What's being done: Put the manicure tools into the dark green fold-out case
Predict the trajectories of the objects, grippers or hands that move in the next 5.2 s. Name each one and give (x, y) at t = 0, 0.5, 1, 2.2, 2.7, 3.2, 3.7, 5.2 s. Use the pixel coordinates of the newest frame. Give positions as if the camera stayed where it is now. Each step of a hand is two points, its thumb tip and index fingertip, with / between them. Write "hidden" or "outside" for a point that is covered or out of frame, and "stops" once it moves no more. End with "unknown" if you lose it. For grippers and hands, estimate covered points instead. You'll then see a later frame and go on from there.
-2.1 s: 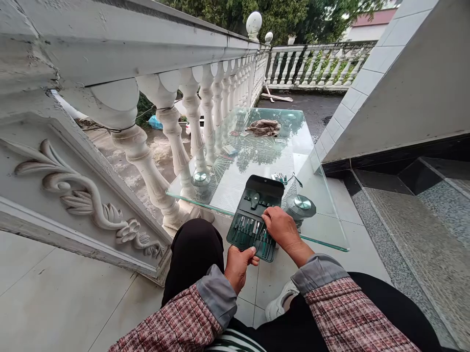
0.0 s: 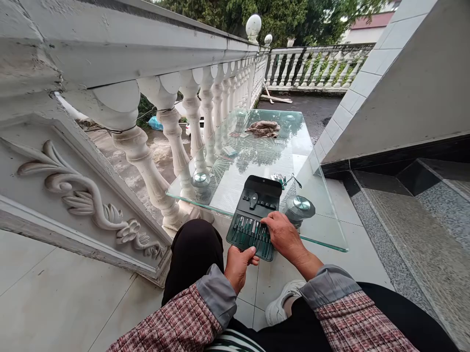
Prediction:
green-handled metal nail file: hidden hidden hidden (292, 192) (290, 196) (256, 226) (257, 229) (255, 237)
left hand: (258, 247)/(254, 242) (258, 247)/(253, 242) (257, 247)/(253, 244) (250, 240)/(249, 245) (247, 239)/(247, 247) (253, 243)/(253, 247) (253, 244)/(252, 247) (257, 249)/(253, 248)
right hand: (268, 223)/(260, 223) (267, 227)/(258, 227) (273, 224)/(264, 224) (294, 201)/(296, 203) (290, 198)/(290, 191) (258, 217)/(257, 206) (255, 218)/(254, 209) (258, 229)/(254, 231)

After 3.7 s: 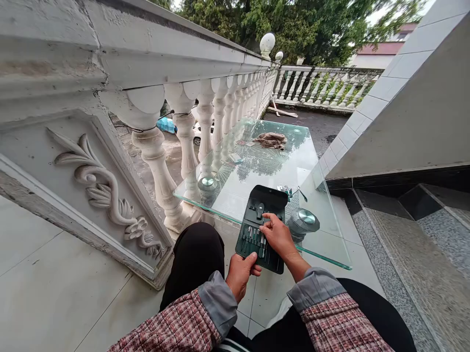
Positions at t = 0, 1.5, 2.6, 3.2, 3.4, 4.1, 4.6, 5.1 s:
dark green fold-out case: (263, 228) (262, 227) (263, 227) (262, 226) (263, 226) (264, 226) (260, 214) (262, 207)
green-handled metal nail file: (263, 238) (261, 245) (261, 242) (260, 245) (261, 245) (262, 244) (260, 229) (262, 221)
left hand: (260, 251)/(257, 255) (263, 257)/(258, 257) (263, 256)/(258, 257) (261, 254)/(258, 255) (262, 254)/(259, 255) (267, 257)/(261, 256) (267, 243)/(263, 246) (286, 238)/(282, 249)
right hand: (262, 226)/(261, 217) (265, 238)/(260, 239) (268, 235)/(262, 236) (268, 251)/(259, 240) (271, 248)/(260, 238) (290, 246)/(287, 235) (282, 232)/(275, 226) (289, 192)/(291, 194)

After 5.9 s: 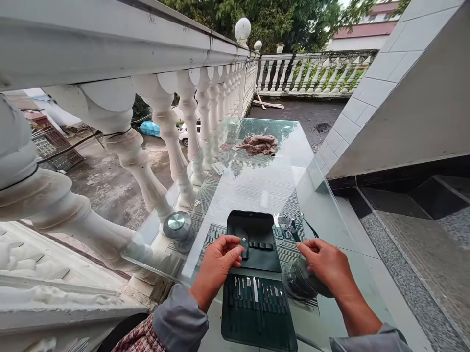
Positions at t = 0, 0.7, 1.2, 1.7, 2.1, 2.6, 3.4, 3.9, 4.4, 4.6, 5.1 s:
large nail clipper: (295, 235) (254, 249) (266, 233) (265, 229) (263, 232) (254, 241) (253, 244) (252, 247) (250, 257) (250, 257) hidden
left hand: (244, 247)/(241, 243) (255, 252)/(255, 246) (240, 248)/(244, 230) (244, 250)/(247, 233) (244, 247)/(249, 244) (243, 248)/(248, 246) (244, 248)/(247, 248) (243, 247)/(247, 247) (244, 249)/(248, 244) (244, 248)/(248, 237) (255, 259)/(261, 264)
right hand: (297, 243)/(301, 253) (259, 255)/(255, 250) (272, 228)/(275, 219) (270, 226)/(275, 221) (268, 227)/(272, 222) (261, 232)/(257, 229) (256, 236)/(254, 230) (256, 236)/(252, 233) (269, 230)/(261, 226) (287, 227)/(282, 220) (307, 236)/(298, 226)

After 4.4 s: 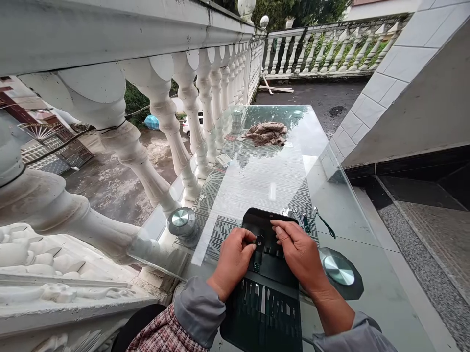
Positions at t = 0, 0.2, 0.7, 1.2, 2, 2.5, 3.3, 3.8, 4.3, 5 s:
dark green fold-out case: (264, 279) (267, 279) (258, 271) stops
small nail clipper: (305, 222) (305, 222) (305, 222) (306, 220) (299, 221) (321, 219) (273, 232) (263, 230) (262, 231) (260, 235)
left hand: (250, 248)/(255, 243) (251, 247)/(255, 236) (263, 260)/(269, 265) (250, 252)/(258, 252) (253, 256)/(257, 259) (252, 259)/(256, 258) (255, 260)/(255, 262) stops
right hand: (278, 229)/(269, 223) (299, 225)/(292, 217) (321, 234)/(310, 223) (313, 234)/(302, 224) (309, 231)/(301, 226) (317, 228)/(320, 217) (270, 233)/(269, 222) (266, 222)/(269, 218) (266, 223)/(266, 218) (264, 226)/(257, 223)

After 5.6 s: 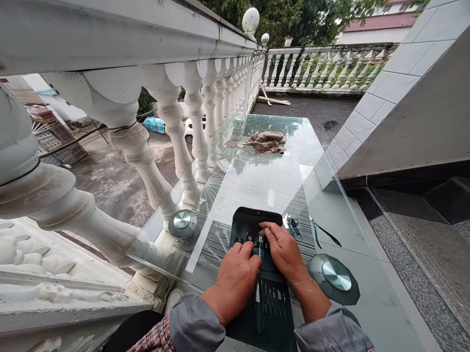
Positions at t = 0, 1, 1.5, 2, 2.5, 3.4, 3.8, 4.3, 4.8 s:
small slanted nail clipper: (295, 225) (299, 226) (279, 235) (274, 235) (269, 235) (268, 247) stops
dark-handled cuticle nipper: (323, 233) (323, 233) (323, 233) (323, 233) (323, 233) (323, 233) (321, 229) (308, 255) (283, 262)
right hand: (267, 229)/(259, 226) (301, 229)/(298, 222) (277, 237)/(279, 219) unknown

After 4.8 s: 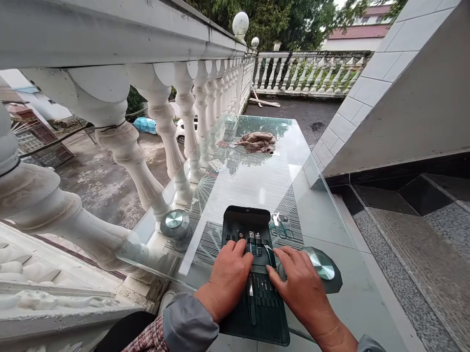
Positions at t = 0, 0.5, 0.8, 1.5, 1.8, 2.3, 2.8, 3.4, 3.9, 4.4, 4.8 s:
dark-handled cuticle nipper: (272, 256) (274, 257) (268, 249) (269, 249) (264, 246) (269, 249) stops
small green manicure scissors: (280, 228) (280, 228) (280, 228) (280, 228) (280, 228) (280, 228) (280, 228) (284, 230) (290, 237) (298, 241) (300, 241)
right hand: (271, 266)/(272, 251) (279, 269)/(277, 258) (281, 255)/(276, 248) (273, 254)/(274, 243) (260, 251)/(256, 233) (278, 255)/(284, 257) (287, 249)/(284, 250) (293, 241)/(292, 241) (302, 244)/(303, 252) (307, 248)/(309, 255) (303, 244)/(304, 241)

